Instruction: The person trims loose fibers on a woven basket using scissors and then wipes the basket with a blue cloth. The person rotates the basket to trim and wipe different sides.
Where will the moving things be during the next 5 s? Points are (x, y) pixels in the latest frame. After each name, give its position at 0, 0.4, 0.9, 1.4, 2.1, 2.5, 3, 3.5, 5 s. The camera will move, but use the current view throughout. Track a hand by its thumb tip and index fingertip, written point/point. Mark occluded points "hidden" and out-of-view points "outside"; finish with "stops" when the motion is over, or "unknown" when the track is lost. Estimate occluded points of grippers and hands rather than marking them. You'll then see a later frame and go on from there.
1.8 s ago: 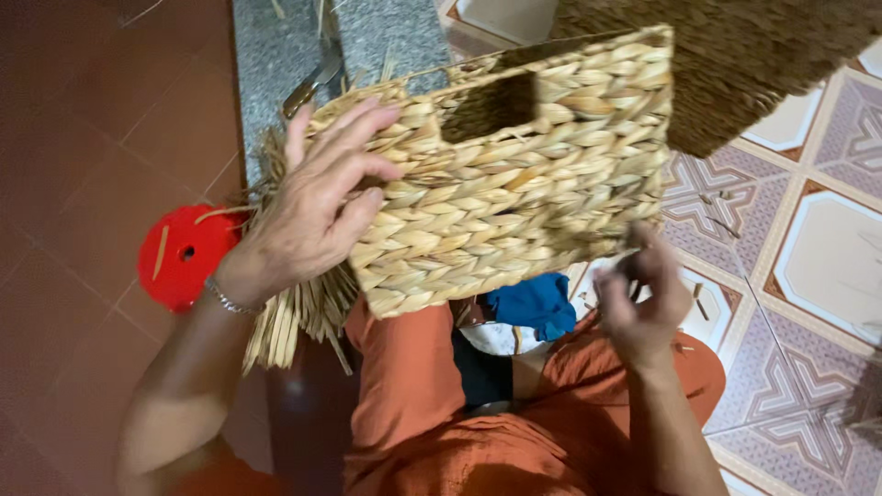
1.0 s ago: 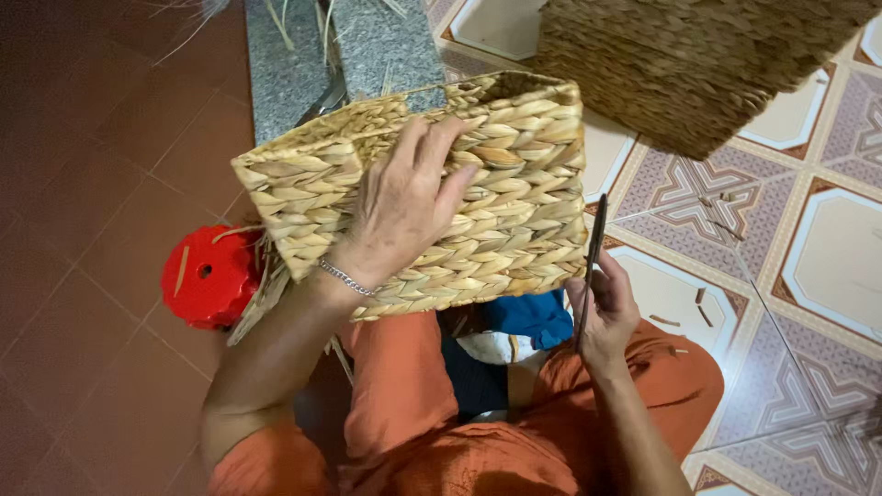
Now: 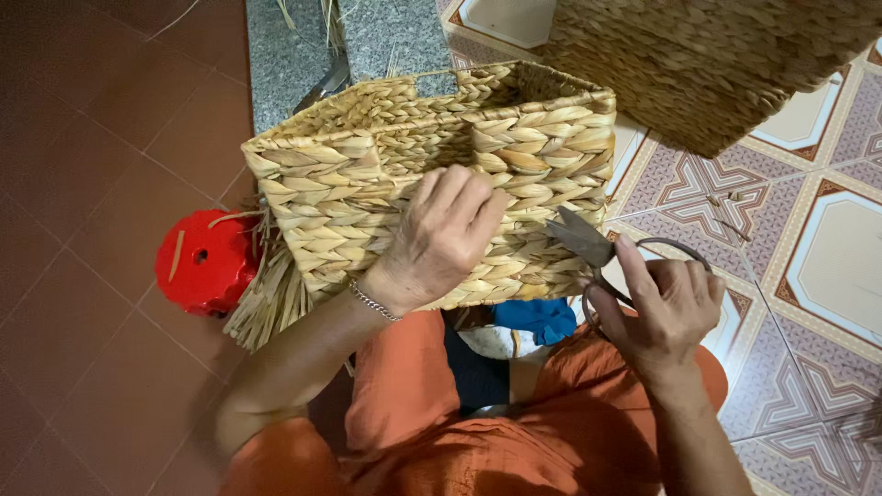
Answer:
light woven rectangular basket: (438, 186) (442, 187) (437, 188) (435, 192) (427, 191) (429, 193) (436, 193) (453, 198) (410, 195)
black metal scissors: (613, 258) (601, 244) (597, 235) (593, 234) (593, 235) (602, 241) (615, 256) (731, 304) (717, 318)
blue cloth: (535, 318) (535, 318) (535, 318) (535, 318) (535, 318) (535, 318) (535, 318) (535, 318) (598, 261)
left hand: (489, 215)/(496, 195) (505, 216)/(507, 200) (506, 209)/(506, 201) (499, 207)/(495, 202) (502, 216)/(500, 199) (502, 220)/(502, 202) (482, 209)/(484, 206) (393, 123)/(389, 112) (524, 202)/(482, 145)
right hand: (584, 280)/(622, 239) (583, 267)/(596, 224) (587, 266)/(585, 216) (583, 267)/(585, 218) (586, 264)/(584, 215) (587, 266)/(577, 217) (604, 283)/(615, 235) (720, 309)/(749, 309) (590, 277)/(589, 259)

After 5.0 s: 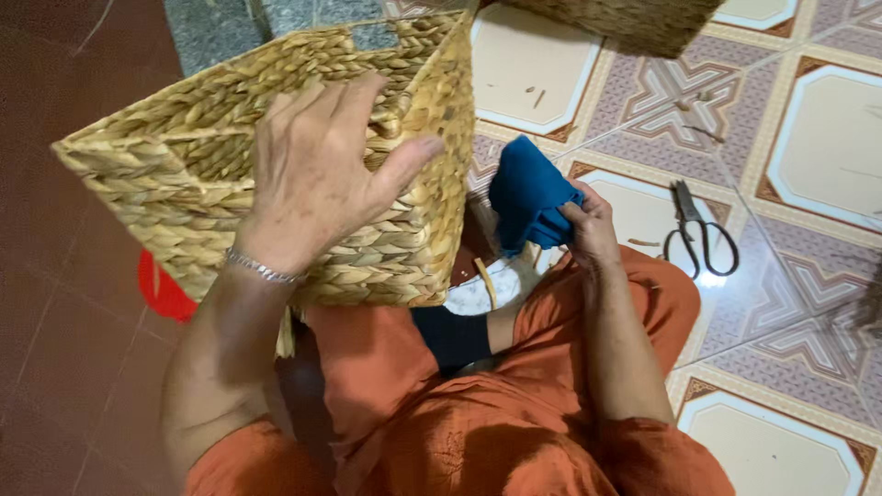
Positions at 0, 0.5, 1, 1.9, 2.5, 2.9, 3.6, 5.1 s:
light woven rectangular basket: (296, 165) (303, 153) (361, 147) (375, 144) (464, 96) (459, 85) (456, 80) (470, 80)
blue cloth: (531, 196) (544, 218) (616, 171) (574, 72) (664, 54) (484, 56) (545, 39) (289, 175)
left hand: (429, 145)/(370, 88) (407, 116)/(377, 141) (255, 153)/(255, 160) (162, 174)/(177, 188) (266, 86)/(275, 90) (266, 70)/(267, 103) (268, 56)/(268, 93) (270, 62)/(277, 90)
right hand: (562, 206)/(559, 186) (601, 207)/(549, 196) (620, 190)/(634, 160) (609, 83)/(613, 51) (695, 80)/(753, 33) (597, 84)/(630, 32) (657, 81)/(673, 13) (371, 199)/(328, 176)

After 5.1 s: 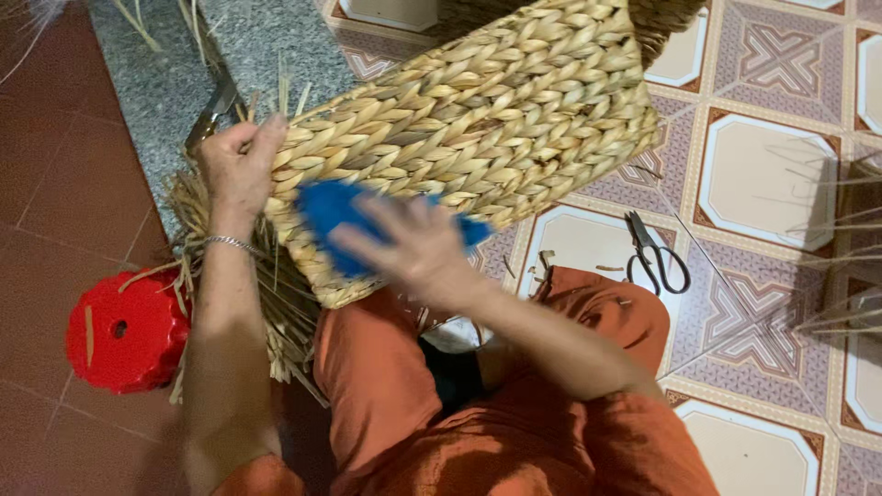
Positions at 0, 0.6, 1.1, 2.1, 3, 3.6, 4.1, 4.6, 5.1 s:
light woven rectangular basket: (462, 145) (468, 140) (445, 146) (454, 144) (466, 138) (468, 136) (459, 141) (472, 133) (481, 138)
blue cloth: (358, 223) (417, 105) (595, 52) (623, 126) (631, 133) (364, 277) (621, 114) (398, 225) (588, 150)
left hand: (278, 121)/(278, 146) (281, 129)/(269, 167) (274, 113)/(263, 159) (283, 114)/(285, 148) (285, 106)/(280, 146) (280, 106)/(283, 130) (283, 104)/(276, 144) (292, 105)/(290, 140) (353, 211)/(346, 210)
right hand: (374, 249)/(339, 227) (421, 135)/(391, 92) (575, 94)/(586, 48) (611, 174)/(618, 131) (610, 177)/(630, 141) (392, 299)/(361, 288) (603, 155)/(622, 110) (421, 248)/(390, 236) (585, 193)/(592, 155)

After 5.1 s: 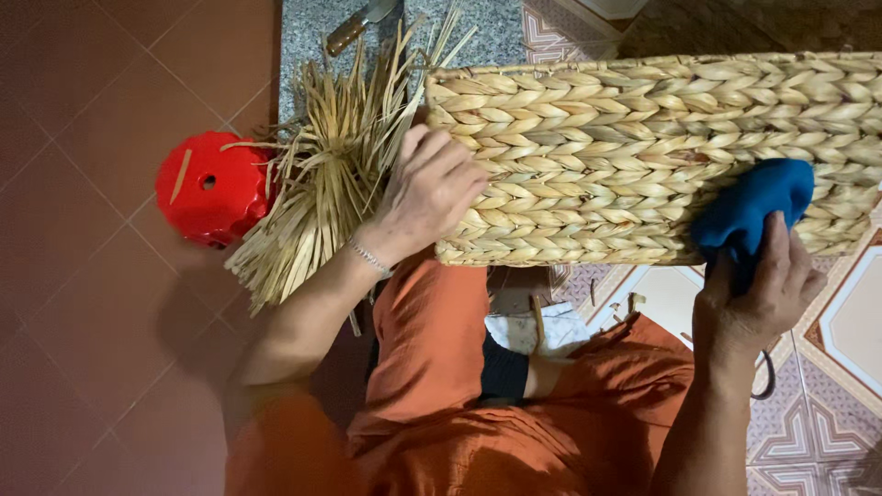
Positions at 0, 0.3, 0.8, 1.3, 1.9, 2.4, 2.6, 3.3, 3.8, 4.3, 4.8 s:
light woven rectangular basket: (655, 158) (644, 157) (643, 160) (645, 159) (647, 163) (648, 158) (643, 154) (603, 165) (594, 157) (642, 151) (610, 161)
black metal scissors: (762, 366) (762, 366) (762, 366) (762, 366) (762, 366) (762, 366) (762, 366) (762, 366) (758, 312) (819, 323) (501, 234)
blue cloth: (751, 209) (744, 208) (748, 210) (753, 212) (754, 218) (762, 214) (722, 263) (529, 320) stops
left hand: (481, 184)/(477, 180) (462, 186)/(464, 182) (474, 184)/(473, 176) (485, 179)/(481, 176) (471, 178)/(467, 176) (487, 204)/(484, 178) (483, 186)/(477, 188) (434, 164)/(432, 162) (431, 158)/(426, 156) (454, 148)/(455, 140) (469, 160)/(469, 158)
right hand: (732, 256)/(772, 224) (724, 253)/(764, 219) (728, 255)/(767, 223) (734, 256)/(772, 225) (732, 261)/(771, 229) (734, 264)/(778, 233) (696, 302)/(738, 279) (641, 312)/(649, 303) (726, 323)/(750, 333) (790, 320)/(814, 317) (533, 256)/(536, 197)

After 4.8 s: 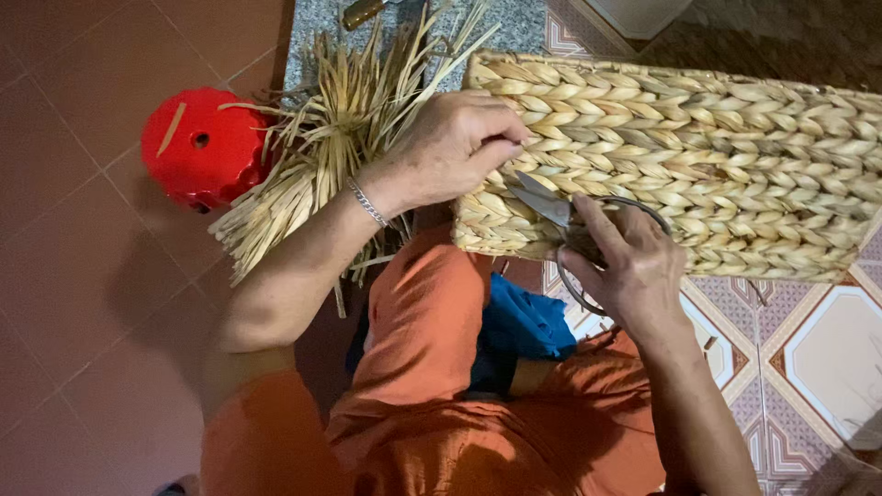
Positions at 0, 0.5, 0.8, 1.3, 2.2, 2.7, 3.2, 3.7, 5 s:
light woven rectangular basket: (668, 168) (667, 164) (674, 166) (673, 182) (676, 174) (656, 174) (655, 182) (655, 187) (669, 186)
black metal scissors: (575, 223) (548, 213) (563, 214) (816, 377) (796, 404) stops
blue cloth: (526, 321) (526, 321) (526, 321) (526, 321) (526, 321) (513, 310) (657, 348) (693, 217) (775, 250)
left hand: (521, 147)/(520, 145) (529, 165)/(526, 162) (492, 124)/(497, 125) (503, 76)/(496, 45) (619, 48)/(585, 36) (626, 63)/(573, 83) (630, 87)/(601, 87) (636, 103)/(590, 104) (561, 98)/(567, 42)
right hand: (561, 254)/(577, 195) (550, 242)/(556, 182) (560, 246)/(580, 188) (797, 372)/(805, 373) (547, 317)/(566, 285) (493, 328)/(510, 286) (655, 381)/(679, 340) (672, 235)/(704, 212) (759, 282)/(795, 253)

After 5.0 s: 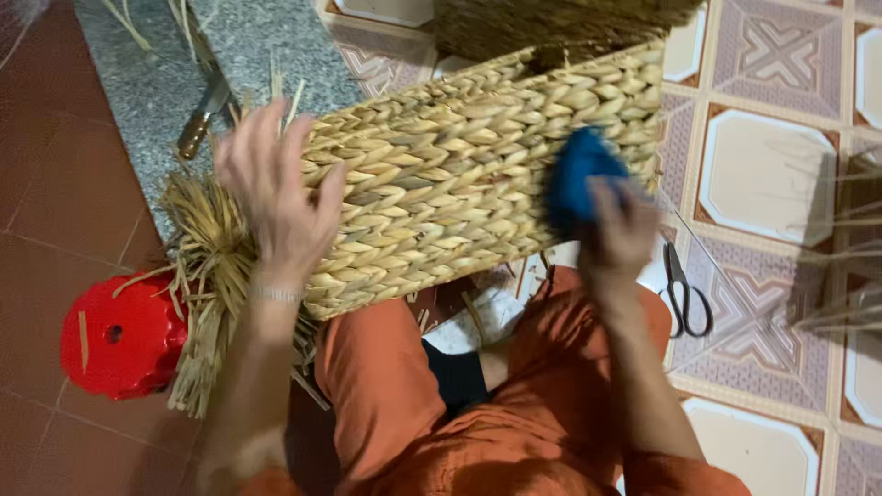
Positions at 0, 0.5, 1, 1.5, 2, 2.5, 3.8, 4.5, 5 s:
light woven rectangular basket: (469, 179) (451, 180) (436, 188) (462, 176) (444, 179) (449, 180) (444, 126) (452, 106) (438, 116)
blue cloth: (586, 179) (403, 164) (603, 103) (390, 280) (677, 198) (438, 281) (651, 116) (341, 234) (616, 140)
left hand: (338, 159)/(302, 122) (336, 259)/(258, 240) (335, 267)/(270, 240) (292, 265)/(305, 267) (288, 256)/(300, 253) (295, 256)/(305, 246) (263, 142)/(273, 160) (276, 159)/(262, 159) (276, 166)/(249, 167)
right hand: (593, 210)/(594, 178) (431, 205)/(400, 170) (619, 136)/(630, 101) (404, 306)/(377, 279) (649, 230)/(686, 201) (425, 313)/(407, 298) (624, 129)/(672, 89) (365, 253)/(340, 219) (617, 169)/(638, 126)

